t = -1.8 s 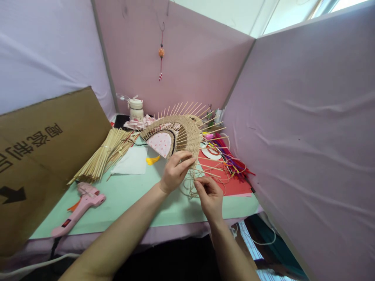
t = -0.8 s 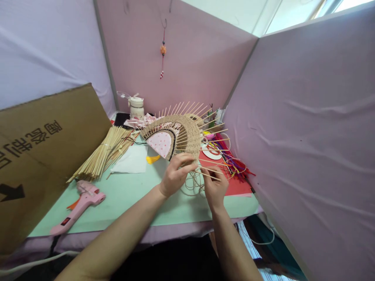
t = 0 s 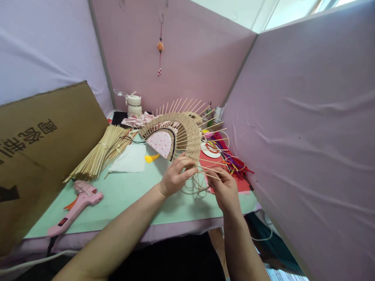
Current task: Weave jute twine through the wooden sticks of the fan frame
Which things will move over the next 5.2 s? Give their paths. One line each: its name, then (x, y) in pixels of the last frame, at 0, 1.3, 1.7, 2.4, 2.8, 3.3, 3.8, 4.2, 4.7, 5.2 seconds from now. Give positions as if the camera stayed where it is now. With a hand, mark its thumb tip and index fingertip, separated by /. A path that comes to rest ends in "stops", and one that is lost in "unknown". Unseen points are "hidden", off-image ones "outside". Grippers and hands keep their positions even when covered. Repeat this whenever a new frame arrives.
jute twine strand: (199, 180) (209, 178) (199, 177) (196, 178) (196, 178) (194, 179) (202, 178) (208, 178) (204, 178) (200, 178)
left hand: (190, 170)/(199, 171) (189, 169)/(198, 170) (188, 170)/(198, 170) (188, 170)/(196, 171) (191, 171)/(196, 170) (190, 169)/(192, 171) (192, 169)/(189, 175) (191, 171)/(189, 176) (192, 170)/(189, 173) (194, 172)/(189, 172)
right hand: (209, 171)/(207, 174) (227, 175)/(226, 172) (200, 162)/(201, 166) (195, 157)/(197, 160) (196, 155)/(195, 160) (196, 157)/(196, 161) (210, 170)/(211, 166) (220, 169)/(221, 166) (212, 173)/(212, 176) (206, 168)/(207, 172)

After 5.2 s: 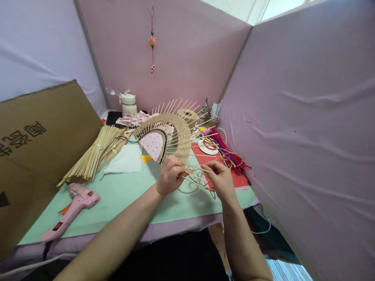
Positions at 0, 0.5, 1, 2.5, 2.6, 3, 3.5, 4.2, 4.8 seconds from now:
jute twine strand: (197, 176) (195, 173) (202, 175) hidden (213, 170) (214, 170) (217, 168) (205, 164) (214, 164)
left hand: (190, 170)/(185, 171) (188, 169)/(189, 170) (189, 170)/(187, 171) (190, 170)/(192, 165) (188, 171)/(192, 166) (187, 171)/(189, 158) stops
right hand: (202, 165)/(203, 169) (197, 160)/(197, 163) (213, 163)/(214, 168) unknown

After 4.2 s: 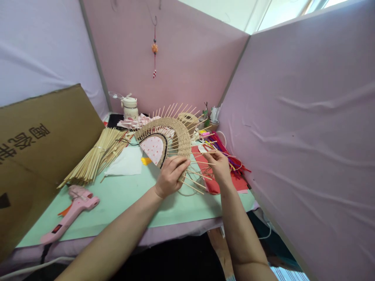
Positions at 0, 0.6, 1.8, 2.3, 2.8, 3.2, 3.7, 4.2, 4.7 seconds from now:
woven fan frame with wooden sticks: (168, 140) (169, 140) (167, 142) (163, 142) (161, 141) (159, 142) stops
jute twine strand: (205, 167) (214, 167) (214, 171) (211, 173) (211, 174) (209, 174) (208, 172) (188, 170) (186, 171)
left hand: (185, 172)/(192, 162) (185, 172)/(192, 162) (190, 183)/(190, 159) (177, 154)/(170, 140) (176, 159)/(181, 153) (175, 155)/(175, 157) (180, 155)/(172, 161) (174, 158)/(171, 162) (173, 159)/(171, 162)
right hand: (203, 153)/(205, 156) (222, 139)/(220, 139) (187, 139)/(187, 140) (179, 143)/(180, 144) (181, 141)/(181, 143) (179, 144)/(180, 147) (176, 148)/(180, 151) (186, 153)/(187, 155) (193, 166)/(184, 163)

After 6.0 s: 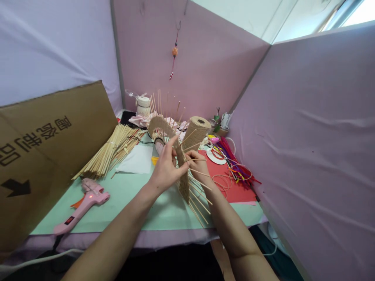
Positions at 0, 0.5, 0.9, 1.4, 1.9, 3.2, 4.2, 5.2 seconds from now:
jute twine strand: (218, 183) (200, 178) (201, 177) (203, 179) (212, 179) (198, 182) (202, 173) (203, 174)
left hand: (186, 162)/(181, 140) (186, 161)/(188, 145) (185, 154)/(188, 143) (191, 154)/(186, 147) (187, 154)/(185, 147) (188, 155)/(187, 145) (186, 154)/(186, 144) (185, 156)/(185, 145)
right hand: (183, 155)/(184, 160) (188, 144)/(191, 150) (188, 142)/(190, 148) (190, 141)/(192, 147) (208, 142)/(208, 147) (180, 139)/(180, 142) (196, 128)/(195, 131) (193, 114)/(195, 119)

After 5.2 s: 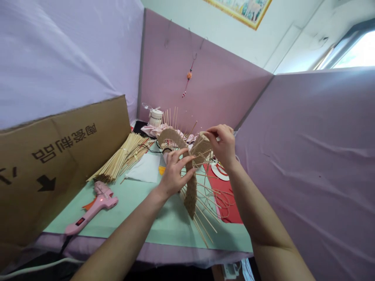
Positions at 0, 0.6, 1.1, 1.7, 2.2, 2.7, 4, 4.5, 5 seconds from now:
woven fan frame with wooden sticks: (181, 149) (182, 149) (180, 150) (178, 155) (177, 160) (181, 160) (175, 161) stops
jute twine strand: (211, 187) (209, 188) (205, 192) (200, 194) (204, 187) (215, 188) (207, 185) (207, 183) (206, 187)
left hand: (195, 169)/(195, 158) (195, 168)/(195, 157) (192, 170)/(195, 156) (181, 154)/(181, 142) (180, 147)/(180, 143) (184, 147)/(185, 143) (176, 148)/(177, 145) stops
right hand: (206, 131)/(206, 135) (203, 121)/(203, 124) (181, 146)/(183, 148) (176, 151)/(177, 152) (197, 150)/(198, 153) (242, 174)/(240, 165) (201, 136)/(198, 136) (206, 119)/(205, 121) unknown

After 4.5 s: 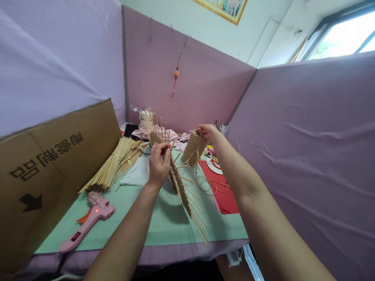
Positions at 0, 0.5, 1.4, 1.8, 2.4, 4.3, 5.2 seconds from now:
jute twine strand: (204, 180) (203, 183) (202, 190) (197, 186) (201, 185) (206, 189) (200, 186)

